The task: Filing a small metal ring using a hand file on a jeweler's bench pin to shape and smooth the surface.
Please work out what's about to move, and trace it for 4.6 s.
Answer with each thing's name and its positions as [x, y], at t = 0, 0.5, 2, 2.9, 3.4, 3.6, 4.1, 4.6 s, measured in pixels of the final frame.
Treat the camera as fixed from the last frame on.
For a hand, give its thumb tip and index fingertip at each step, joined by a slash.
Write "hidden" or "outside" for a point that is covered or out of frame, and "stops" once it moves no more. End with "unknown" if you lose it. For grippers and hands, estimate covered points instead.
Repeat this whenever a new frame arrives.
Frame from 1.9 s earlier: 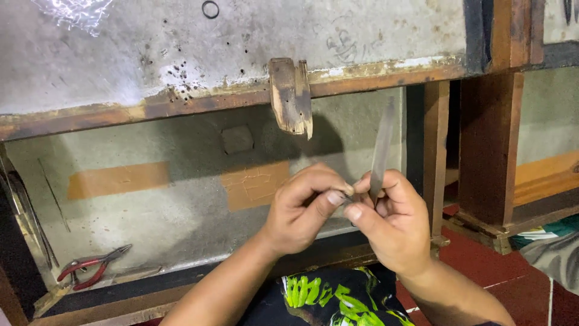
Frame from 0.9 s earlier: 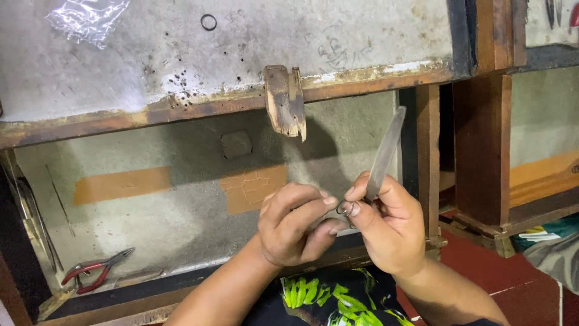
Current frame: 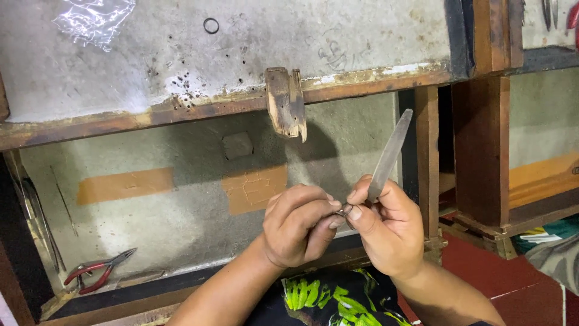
flat metal hand file: [390, 156] [383, 160] [382, 167] [370, 143] [383, 150] [364, 168] [315, 184] [325, 152]
small dark metal ring: [345, 209] [338, 207] [332, 200] [340, 197] [338, 190] [334, 182] [320, 173] [300, 144]
left hand: [334, 221]/[334, 204] [326, 214]/[329, 197] [323, 205]/[326, 196] [341, 206]/[336, 198] [334, 196]/[331, 184] [325, 184]/[328, 172] [316, 169]/[330, 172] [301, 145]/[308, 151]
right hand: [352, 210]/[354, 203] [350, 213]/[351, 206] [339, 194]/[341, 202] [347, 185]/[335, 196] [347, 187]/[337, 193] [342, 184]/[340, 190] [329, 181]/[330, 173] [350, 186]/[342, 163]

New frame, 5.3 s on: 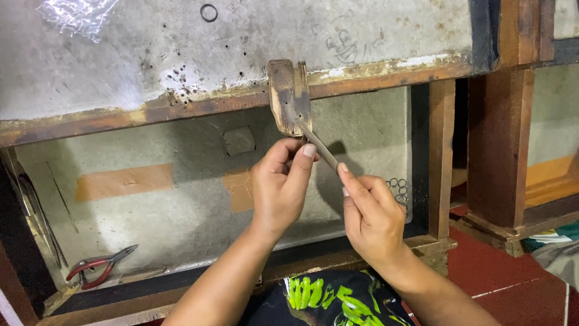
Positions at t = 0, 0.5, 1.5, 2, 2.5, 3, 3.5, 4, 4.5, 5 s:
flat metal hand file: [321, 149] [330, 154] [312, 124] [309, 124] [341, 112] [402, 138] [413, 130] [406, 136] [427, 155] [430, 165]
small dark metal ring: [305, 141] [303, 140] [302, 140] [301, 141] [336, 170] [340, 181] [343, 172] [344, 179] [347, 186] [349, 194]
left hand: [306, 147]/[312, 154] [300, 144]/[308, 157] [300, 145]/[307, 154] [302, 145]/[307, 153] [328, 172]/[337, 183] [335, 179]/[341, 194] [335, 177]/[339, 171] [337, 185]/[345, 181] [347, 193]/[346, 185] [347, 200]/[348, 193]
right hand: [351, 187]/[340, 168] [354, 194]/[347, 173] [343, 165]/[331, 145] [343, 166]/[330, 145] [342, 156]/[331, 135] [342, 179]/[333, 162] [348, 168]/[345, 161] [347, 172]/[343, 166] [355, 178]/[349, 173] [356, 186]/[350, 180]

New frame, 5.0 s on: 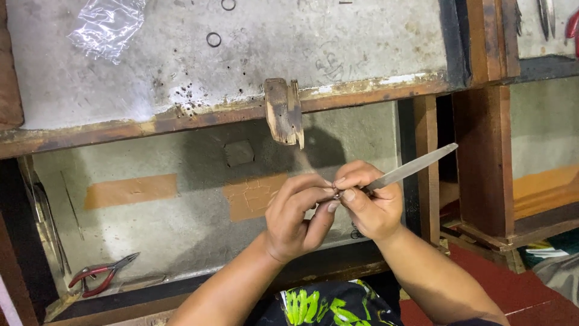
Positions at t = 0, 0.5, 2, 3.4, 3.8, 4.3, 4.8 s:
flat metal hand file: [410, 168] [404, 165] [430, 98] [406, 105] [397, 105] [400, 103] [384, 113]
small dark metal ring: [337, 194] [332, 194] [314, 164] hidden hidden hidden hidden
left hand: [334, 197]/[334, 190] [329, 197]/[329, 190] [310, 161]/[311, 164] [214, 13]/[215, 14] [221, 72]/[230, 55] [209, 36]/[207, 36] [278, 168]/[275, 164]
right hand: [344, 188]/[339, 183] [340, 192]/[337, 187] [377, 138]/[367, 144] [368, 140]/[360, 148] [362, 142]/[354, 149] [362, 139]/[354, 143] [350, 150]/[342, 154]

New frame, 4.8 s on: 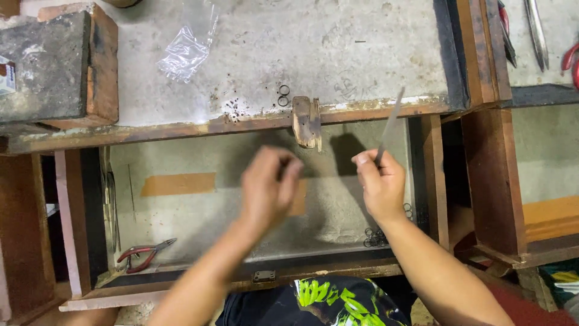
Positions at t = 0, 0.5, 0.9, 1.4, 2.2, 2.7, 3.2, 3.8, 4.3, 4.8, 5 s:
flat metal hand file: [390, 127] [339, 151] [356, 137] [336, 145] [327, 159] [323, 159] [313, 172] [314, 193] [323, 179] [309, 193] [309, 194]
small dark metal ring: hidden hidden [333, 170] [322, 176] [317, 181] [317, 183] [318, 196] [318, 203] [319, 193] [317, 201] [317, 201]
left hand: [299, 165]/[296, 162] [314, 164]/[328, 173] [313, 184]/[301, 158] [316, 180]/[316, 179] [310, 177]/[313, 180] [310, 183]/[313, 180] [314, 192]/[313, 190] [311, 198]/[311, 199] [316, 191]/[320, 188] [314, 194]/[312, 199] [315, 193]/[309, 198]
right hand: [361, 158]/[354, 161] [325, 173]/[321, 176] [339, 165]/[335, 167] [326, 171]/[324, 175] [320, 183]/[322, 180] [318, 186]/[322, 183] [319, 193]/[322, 192] [319, 196]/[322, 196] [321, 187]/[326, 187] [316, 200]/[316, 196] [318, 201]/[315, 197]

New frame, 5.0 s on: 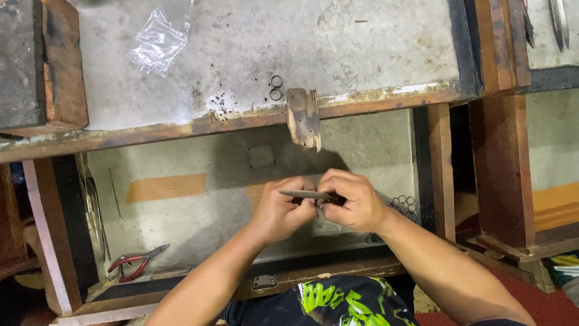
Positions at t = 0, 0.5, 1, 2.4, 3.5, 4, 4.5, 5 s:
flat metal hand file: [309, 195] [314, 185] [332, 168] [333, 139] [328, 140] [324, 148] stops
small dark metal ring: [318, 204] [316, 196] [322, 191] [317, 155] stops
left hand: [316, 195]/[310, 200] [314, 188]/[310, 194] [316, 189]/[319, 187] [316, 153]/[318, 157] [322, 160]/[317, 160] [321, 158]/[319, 158] [321, 157]/[317, 157] [319, 154]/[317, 157]
right hand: [319, 202]/[315, 198] [318, 195]/[320, 191] [323, 192]/[328, 185] [355, 176]/[349, 155] [353, 173]/[349, 159] [350, 173]/[343, 161] stops

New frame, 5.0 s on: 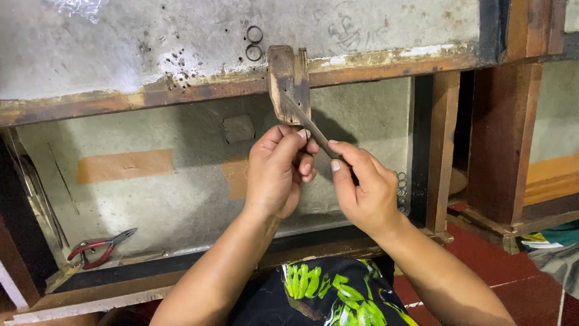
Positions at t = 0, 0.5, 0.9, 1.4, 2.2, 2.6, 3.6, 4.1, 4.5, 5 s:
flat metal hand file: [311, 128] [320, 132] [321, 136] [317, 135] [320, 141] [321, 140] [318, 134] [309, 127] [321, 126] [326, 148]
right hand: [339, 158]/[330, 145] [345, 163]/[337, 148] [343, 166]/[336, 154] [341, 167]/[333, 155] [341, 170]/[335, 154] [339, 169]/[335, 152] [340, 166]/[334, 153] [341, 165]/[333, 154] [347, 163]/[344, 151] [352, 180]/[345, 169]

